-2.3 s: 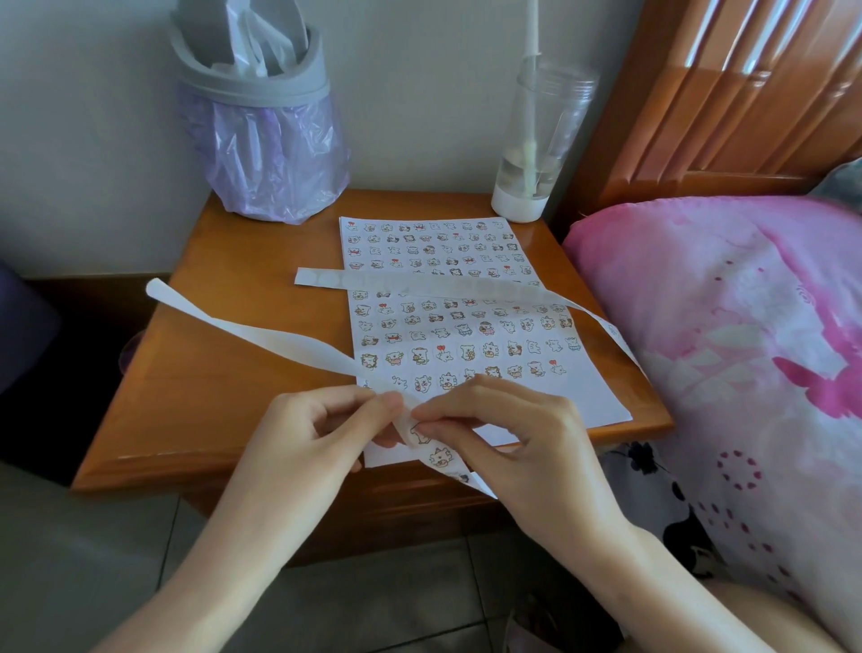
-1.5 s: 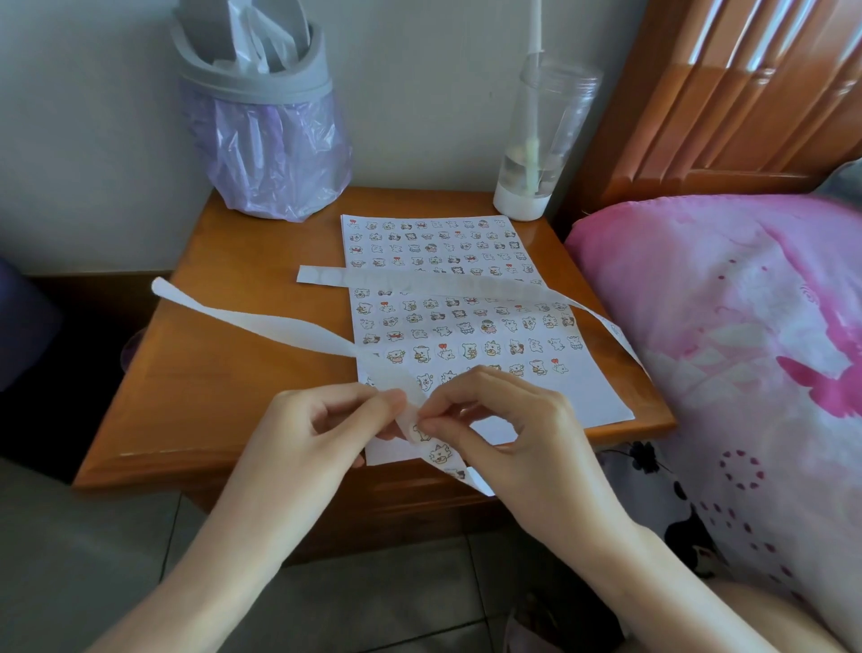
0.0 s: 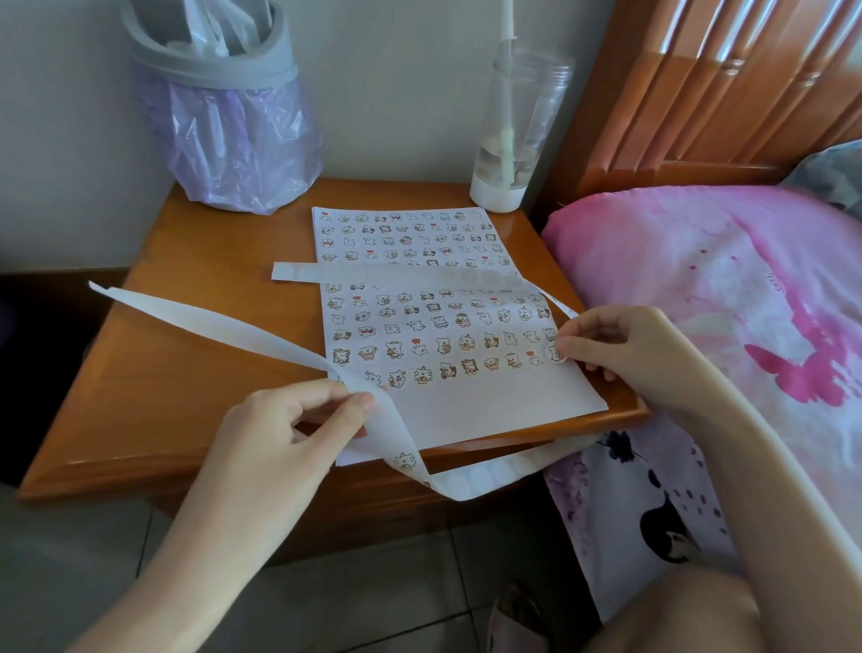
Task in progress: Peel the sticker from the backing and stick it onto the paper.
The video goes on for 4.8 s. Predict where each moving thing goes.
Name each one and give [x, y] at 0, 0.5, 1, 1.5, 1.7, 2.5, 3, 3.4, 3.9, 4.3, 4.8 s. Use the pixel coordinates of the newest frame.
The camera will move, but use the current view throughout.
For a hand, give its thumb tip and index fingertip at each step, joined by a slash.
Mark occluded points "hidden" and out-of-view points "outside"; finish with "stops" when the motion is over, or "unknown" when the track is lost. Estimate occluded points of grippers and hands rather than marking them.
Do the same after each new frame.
long white sticker backing strip: [382, 417] [383, 419] [384, 420] [383, 420] [384, 419] [375, 420] [358, 409] [367, 412] [357, 418] [335, 433] [327, 443]
round cartoon sticker: [405, 460] [403, 462] [404, 462] [402, 463] [401, 465] [381, 452] [366, 443] [366, 427] [357, 439] [352, 410] [345, 400]
round cartoon sticker: hidden hidden hidden hidden hidden hidden hidden [399, 455] [392, 462] [366, 473] hidden
left hand: [372, 394]/[384, 391] [371, 394]/[383, 388] [378, 394]/[389, 398] [370, 395]/[381, 386] [370, 395]/[380, 383] [360, 377]/[384, 409] [342, 363]/[372, 388] [370, 381]/[383, 420] [360, 387]/[371, 428] [332, 401]/[335, 445] [318, 417]/[335, 423]
right hand: [551, 340]/[551, 341] [549, 342]/[549, 341] [546, 343]/[548, 339] [543, 345]/[554, 332] [558, 336]/[564, 327] [372, 443]/[366, 421] [388, 446]/[381, 436] [391, 424]/[376, 408] [383, 427]/[373, 423] [373, 402]/[373, 402] [351, 384]/[354, 388]

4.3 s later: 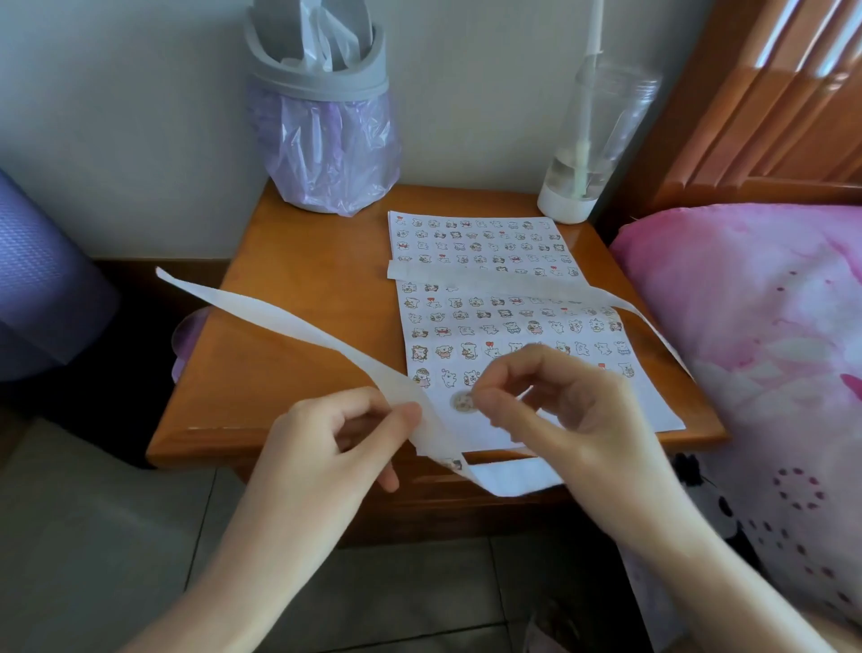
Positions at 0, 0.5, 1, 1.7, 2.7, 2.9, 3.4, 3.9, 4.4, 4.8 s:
long white sticker backing strip: [427, 424] [415, 433] [414, 435] [416, 435] [417, 434] [418, 427] [413, 404] [425, 412] [425, 416] [419, 432]
round cartoon sticker: [465, 401] [435, 394] [425, 404] stops
round cartoon sticker: [455, 464] hidden hidden hidden hidden [448, 461] [431, 432] [434, 421] [433, 430] [466, 384]
round cartoon sticker: hidden hidden hidden hidden hidden hidden [452, 456] [457, 447] [454, 455] [434, 461]
left hand: [425, 393]/[427, 435] [411, 408]/[420, 415] [408, 406]/[415, 417] [411, 411]/[419, 416] [409, 406]/[413, 422] [404, 393]/[416, 410] [409, 358]/[429, 395] [425, 391]/[433, 431] [426, 390]/[431, 433] [417, 402]/[426, 417]
right hand: [467, 397]/[467, 397] [432, 380]/[434, 384] [421, 388]/[423, 391] [425, 391]/[423, 395] [427, 376]/[442, 372] [440, 356]/[440, 368] [438, 432]/[435, 396] [443, 414]/[428, 403] [433, 418]/[433, 417] [473, 372]/[469, 374]

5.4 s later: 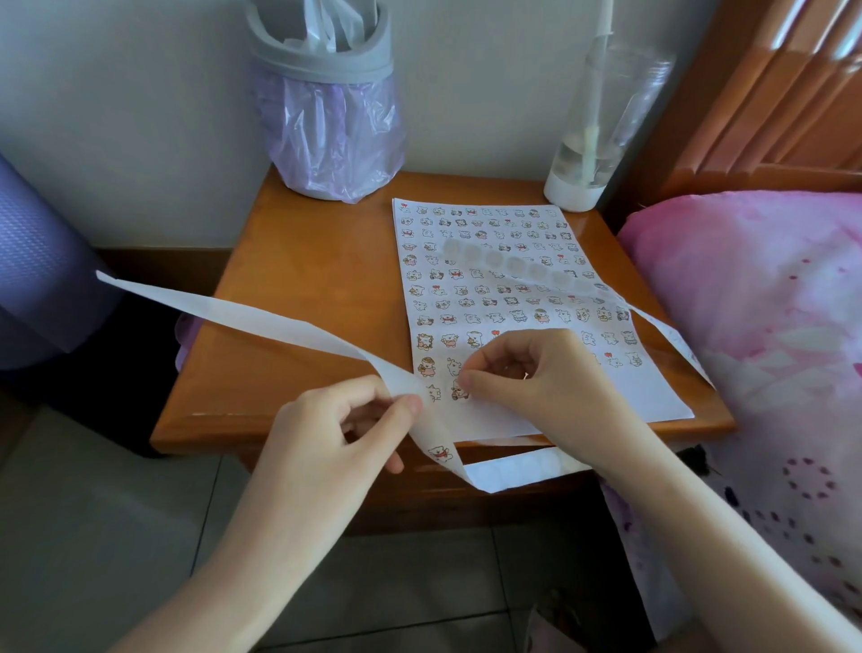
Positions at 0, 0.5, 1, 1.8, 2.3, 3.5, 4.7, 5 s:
long white sticker backing strip: [427, 423] [428, 423] [428, 422] [421, 395] [436, 380] [441, 368] [441, 403] [442, 403]
round cartoon sticker: [439, 454] [440, 452] [440, 451] [438, 421] [444, 389] [448, 383] [488, 386] [485, 389]
round cartoon sticker: hidden hidden hidden hidden [468, 416] [465, 412] [459, 432] [458, 432]
round cartoon sticker: hidden hidden hidden hidden [487, 436] [479, 438] [470, 458] [471, 458]
left hand: [424, 392]/[431, 398] [424, 390]/[428, 400] [426, 389]/[431, 403] [406, 357]/[423, 387] [427, 359]/[443, 390] [439, 348]/[450, 381] [440, 375]/[440, 381] [438, 375]/[438, 381]
right hand: [456, 375]/[456, 378] [454, 375]/[454, 376] [439, 381]/[460, 363] [440, 420]/[443, 401] [456, 390]/[446, 371] [453, 375]/[451, 370] [484, 376]/[486, 375] [481, 379]/[488, 380]

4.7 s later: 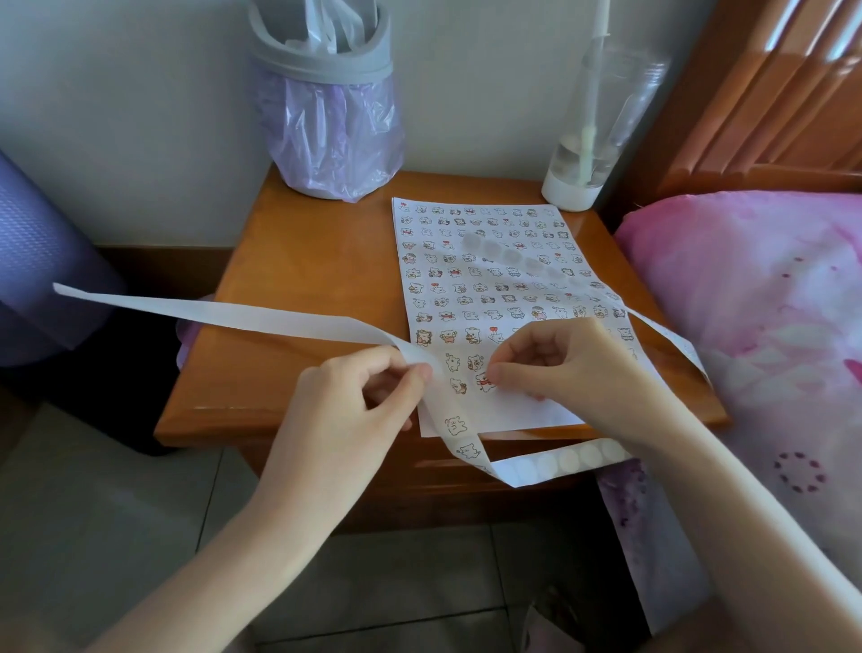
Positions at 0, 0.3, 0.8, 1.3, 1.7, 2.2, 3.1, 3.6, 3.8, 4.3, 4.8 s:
long white sticker backing strip: [439, 397] [440, 397] [439, 398] [438, 397] [440, 391] [446, 372] [450, 372] [447, 391] [445, 397] stops
round cartoon sticker: [457, 425] [456, 426] [455, 426] [453, 427] [456, 418] [459, 382] [457, 386] [531, 354] [513, 380] stops
round cartoon sticker: [467, 451] [468, 451] [467, 452] [465, 452] [469, 442] [478, 412] [475, 414] [463, 418] [461, 425] stops
round cartoon sticker: hidden hidden hidden hidden hidden [496, 434] [490, 438] [477, 444] [474, 450] stops
left hand: [438, 370]/[438, 376] [437, 370]/[436, 376] [437, 370]/[436, 378] [435, 370]/[435, 377] [431, 359]/[437, 368] [436, 334]/[463, 386] [453, 356]/[459, 391] [443, 368]/[453, 391] [444, 374]/[454, 390] [439, 373]/[446, 377] [439, 374]/[444, 383]
right hand: [482, 372]/[483, 371] [479, 374]/[486, 375] [478, 374]/[484, 375] [465, 374]/[489, 356] [474, 354]/[473, 353] [465, 384]/[458, 365] [461, 380]/[459, 375] [529, 342]/[530, 347] [505, 366]/[509, 369] [499, 369]/[505, 371] [498, 370]/[506, 372]

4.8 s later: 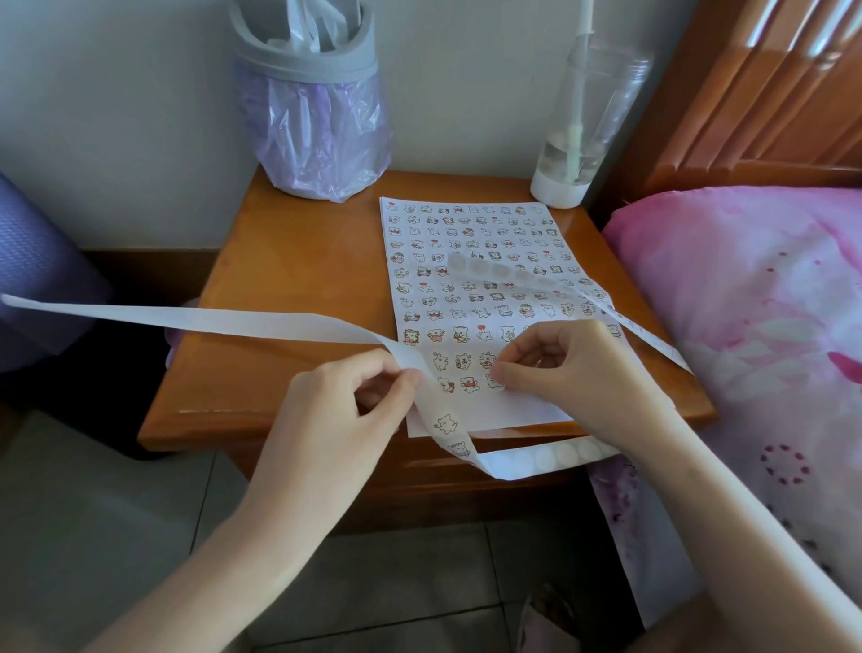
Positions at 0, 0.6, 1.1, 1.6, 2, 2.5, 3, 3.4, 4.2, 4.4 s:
long white sticker backing strip: [430, 396] [429, 397] [429, 396] [430, 391] [431, 372] [442, 373] [447, 383] [446, 396] stops
round cartoon sticker: [446, 424] [445, 424] [445, 423] [445, 417] [444, 395] [449, 386] [467, 362] [522, 371] [520, 378] [520, 378]
round cartoon sticker: [458, 448] [458, 448] [459, 449] [461, 443] [463, 422] [466, 415] [468, 411] [462, 424] stops
left hand: [425, 373]/[430, 382] [422, 372]/[428, 382] [426, 372]/[429, 373] [423, 363]/[431, 375] [411, 332]/[437, 388] [441, 347]/[450, 386] [437, 350]/[451, 385] [442, 369]/[447, 382] stops
right hand: [486, 369]/[494, 370] [438, 372]/[500, 336] [497, 356]/[506, 338] [488, 342]/[492, 346] [454, 392]/[448, 373] [457, 377]/[451, 370] [478, 354]/[473, 354] [513, 355]/[519, 362] [513, 366]/[518, 367] [513, 366]/[517, 367]

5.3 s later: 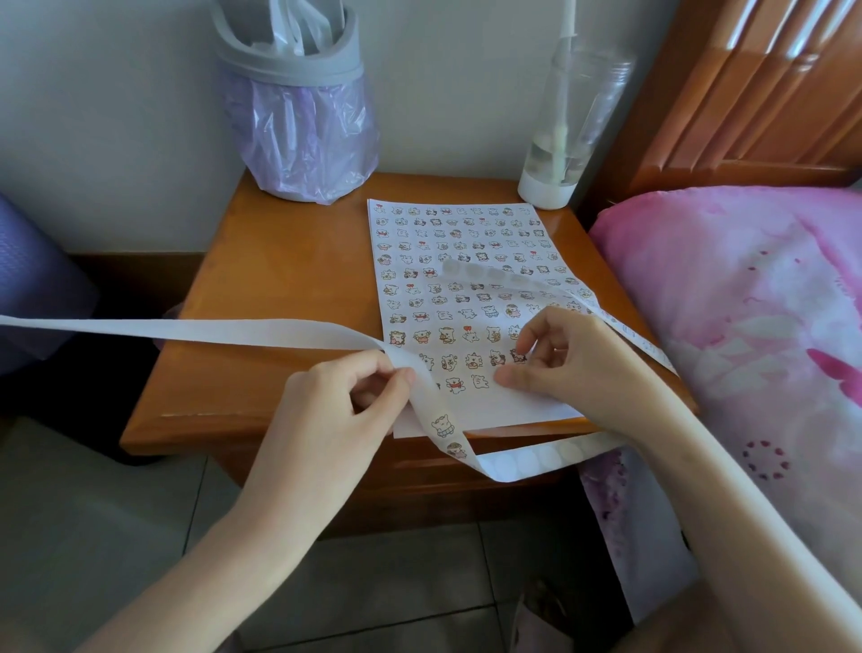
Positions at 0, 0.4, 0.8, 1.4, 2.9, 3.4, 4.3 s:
long white sticker backing strip: [426, 397] [425, 398] [416, 372] [435, 368] [440, 372] [439, 391] [438, 395]
round cartoon sticker: [442, 425] [441, 427] [437, 399] [445, 378] [448, 387] [532, 369] [530, 375]
left hand: [418, 371]/[423, 382] [417, 370]/[425, 380] [400, 338]/[417, 367] [437, 353]/[445, 377] [441, 359]/[444, 386] [436, 372]/[443, 383] [436, 378]/[437, 382]
right hand: [486, 372]/[511, 351] [496, 358]/[514, 350] [439, 394]/[437, 370] [449, 372]/[441, 364] [449, 384]/[449, 378] [522, 353]/[524, 358] [519, 358]/[523, 360]

